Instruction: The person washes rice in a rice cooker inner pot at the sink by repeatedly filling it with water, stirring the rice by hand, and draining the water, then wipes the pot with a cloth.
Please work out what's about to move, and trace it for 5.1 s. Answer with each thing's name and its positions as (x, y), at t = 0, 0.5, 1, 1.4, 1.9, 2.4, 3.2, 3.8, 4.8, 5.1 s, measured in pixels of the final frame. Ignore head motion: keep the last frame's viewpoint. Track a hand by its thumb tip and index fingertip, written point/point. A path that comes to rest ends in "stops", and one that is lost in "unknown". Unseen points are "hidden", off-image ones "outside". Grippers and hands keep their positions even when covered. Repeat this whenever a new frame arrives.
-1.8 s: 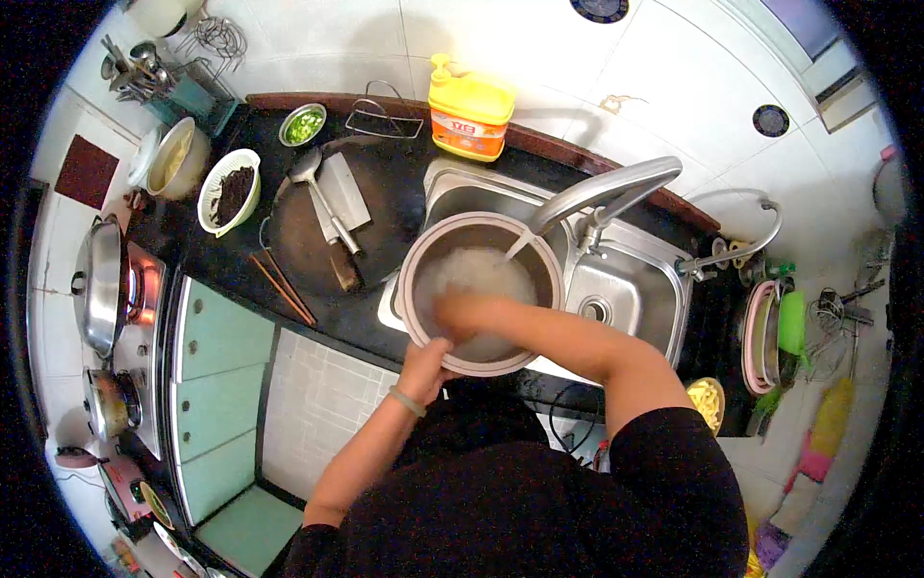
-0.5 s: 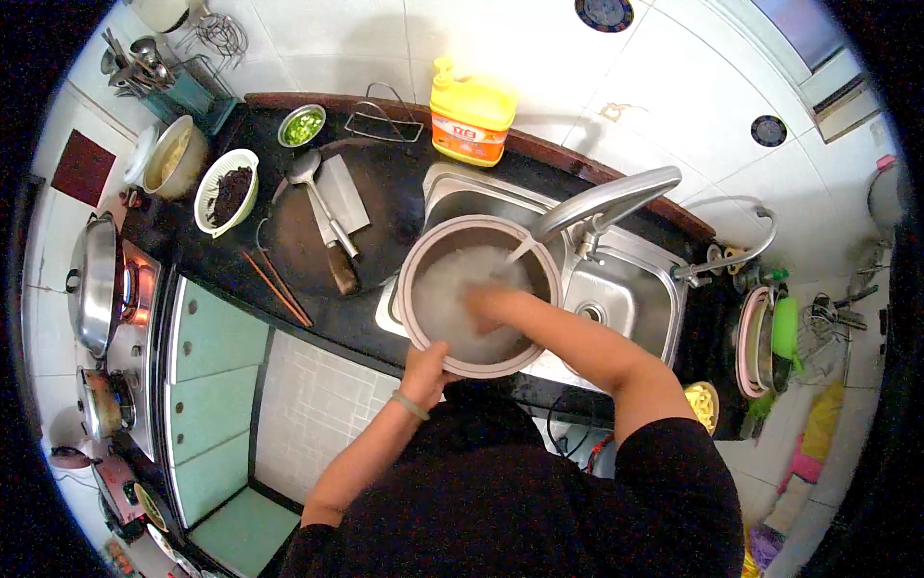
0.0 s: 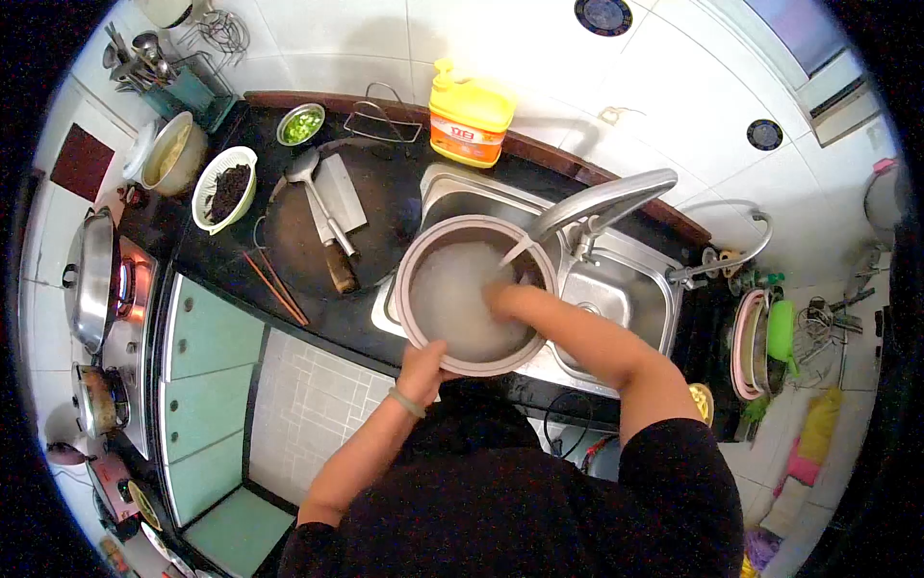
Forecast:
rice cooker inner pot: (476, 295) (476, 296) (478, 297) (481, 298) (482, 308) (451, 325) (427, 335) (426, 335) (432, 329) (434, 327)
left hand: (446, 344)/(448, 331) (445, 343)/(447, 332) (447, 349)/(450, 336) (446, 350)/(448, 338) (437, 351)/(439, 338) (376, 334)/(390, 319) (324, 360)/(352, 345) (325, 364)/(346, 342) (327, 366)/(350, 352) (327, 366)/(346, 351)
right hand: (493, 308)/(493, 304) (489, 212)/(479, 240) (512, 267)/(511, 263) (589, 247)/(587, 256) (533, 333)/(531, 320) (515, 367)/(508, 348) (486, 370)/(469, 360) (484, 378)/(464, 363) (491, 373)/(465, 359) (493, 370)/(466, 358)

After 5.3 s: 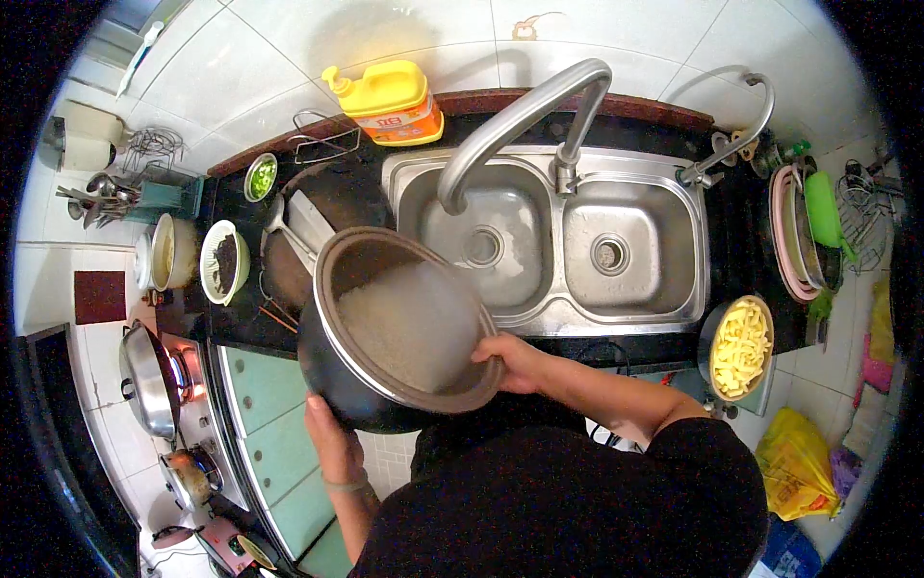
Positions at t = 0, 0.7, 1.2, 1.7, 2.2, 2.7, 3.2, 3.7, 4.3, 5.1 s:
rice cooker inner pot: (400, 328) (400, 326) (399, 328) (398, 328) (402, 326) (406, 321) (434, 319) (451, 304) (441, 287) (440, 290)
left hand: (307, 396)/(329, 373) (307, 392)/(321, 370) (307, 392)/(317, 368) (312, 392)/(316, 367) (316, 388)/(316, 364) (317, 380)/(324, 356) (377, 359)/(383, 340) (420, 362)/(419, 353) (424, 343)/(427, 338) (425, 351)/(417, 326)
right hand: (473, 356)/(451, 350) (474, 355)/(449, 352) (472, 358)/(446, 353) (472, 356)/(446, 354) (474, 352)/(449, 355) (476, 350)/(451, 353) (505, 315)/(497, 292) (576, 189)/(575, 177) (441, 247)/(423, 236) (435, 302)/(429, 293)

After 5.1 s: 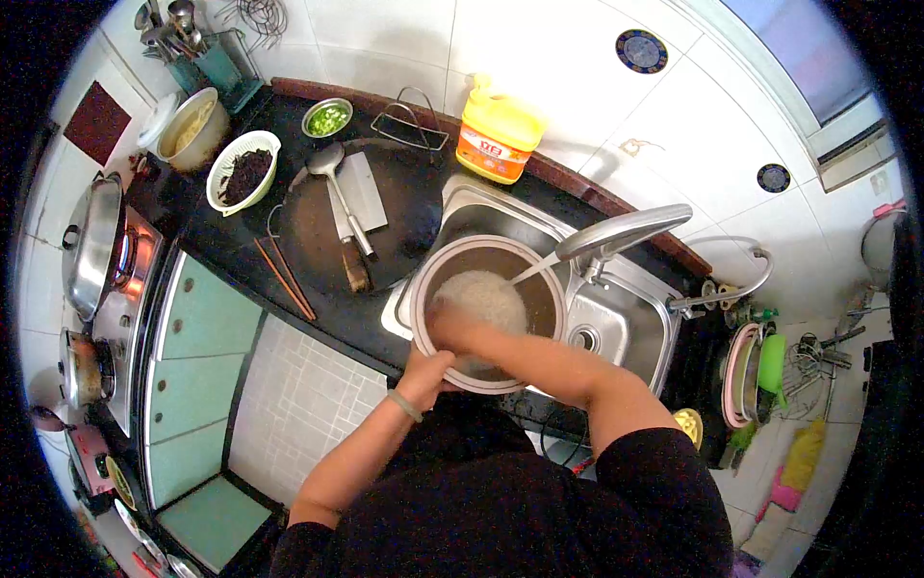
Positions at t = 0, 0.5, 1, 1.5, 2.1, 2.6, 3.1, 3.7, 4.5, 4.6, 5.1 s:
right hand: (441, 321)/(438, 310) (459, 319)/(456, 303) (469, 319)/(457, 319) (498, 309)/(504, 303) (485, 307)/(472, 294) (491, 320)/(478, 312) (436, 312)/(434, 306) (493, 323)/(485, 310) (488, 271)/(491, 270) (451, 287)/(452, 285) (496, 324)/(485, 317)

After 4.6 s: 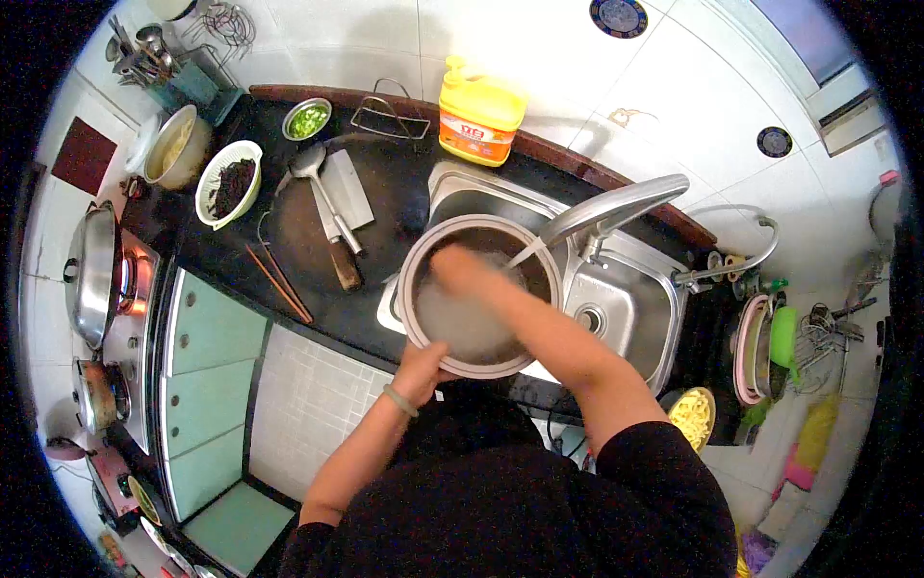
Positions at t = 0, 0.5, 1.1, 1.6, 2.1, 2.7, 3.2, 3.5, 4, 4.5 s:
rice cooker inner pot: (479, 295) (475, 296) (477, 295) (479, 300) (478, 306) (463, 314) (444, 320) stops
left hand: (448, 343)/(448, 329) (441, 342)/(441, 330) (445, 348)/(442, 329) (443, 352)/(443, 341) (438, 354)/(438, 335) (353, 337)/(381, 323) (337, 359)/(358, 339) (351, 364)/(364, 343) (369, 362)/(373, 342) (369, 370)/(368, 352)
right hand: (443, 278)/(443, 276) (493, 312)/(481, 306) (498, 269)/(493, 256) (594, 250)/(588, 253) (524, 343)/(521, 325) (521, 364)/(505, 342) (500, 359)/(497, 361) (502, 367)/(479, 352) (505, 364)/(479, 359) (501, 366)/(475, 363)

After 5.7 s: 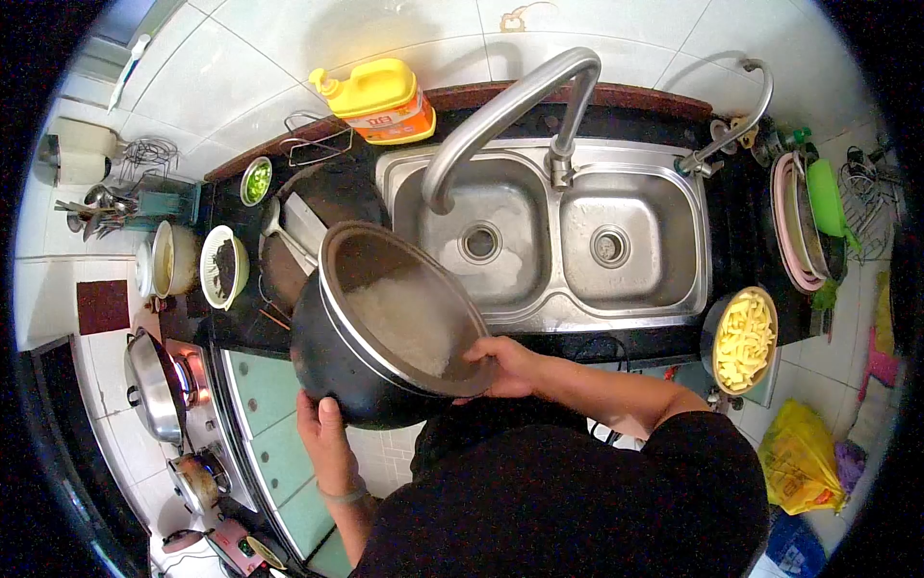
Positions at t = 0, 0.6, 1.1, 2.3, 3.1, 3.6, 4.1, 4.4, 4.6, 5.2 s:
rice cooker inner pot: (393, 324) (393, 321) (397, 322) (443, 302) (441, 277) (437, 284) stops
left hand: (324, 396)/(320, 375) (327, 392)/(320, 372) (330, 390)/(327, 373) (416, 358)/(420, 348) (422, 339)/(426, 323) (421, 343)/(426, 340) (418, 341)/(420, 328) (417, 349)/(417, 327) stops
right hand: (468, 353)/(441, 355) (469, 352)/(442, 351) (472, 351)/(445, 348) (534, 212)/(535, 207) (530, 187)/(529, 176) (420, 261)/(422, 256) (464, 287)/(464, 277) (451, 270)/(449, 260) (457, 317)/(448, 314) (439, 262)/(441, 255)

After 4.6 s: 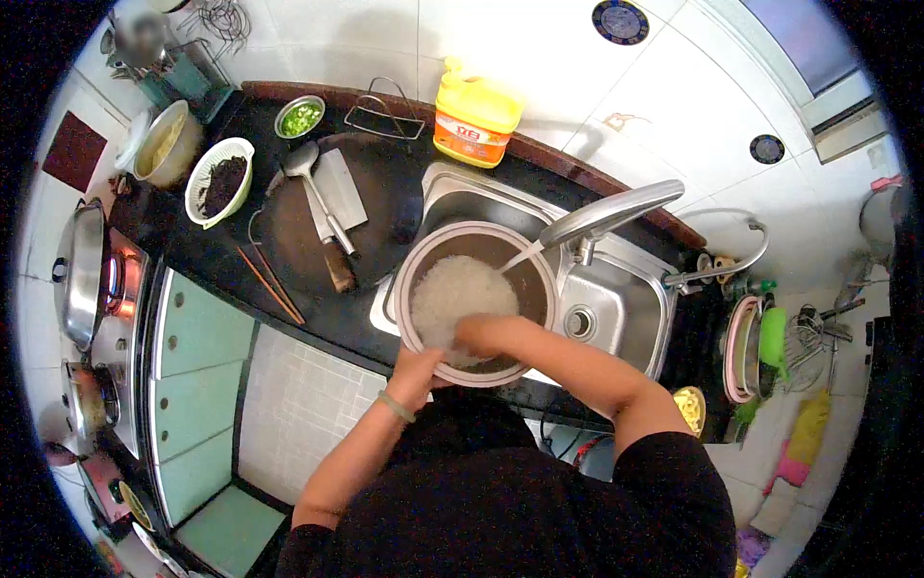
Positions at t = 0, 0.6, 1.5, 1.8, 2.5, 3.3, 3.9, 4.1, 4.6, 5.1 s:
metal faucet lever handle: (582, 259) (582, 259) (582, 259) (582, 259) (582, 259) (582, 259) (582, 259) (582, 259) (578, 240) (589, 255)
right hand: (467, 337)/(456, 332) (465, 282)/(466, 277) (492, 344)/(479, 339) (483, 302)/(475, 293) (437, 349)/(431, 346) (484, 266)/(477, 265) (565, 259)/(560, 248) (573, 278)/(571, 272) (563, 240)/(564, 229) (581, 311)/(578, 299)

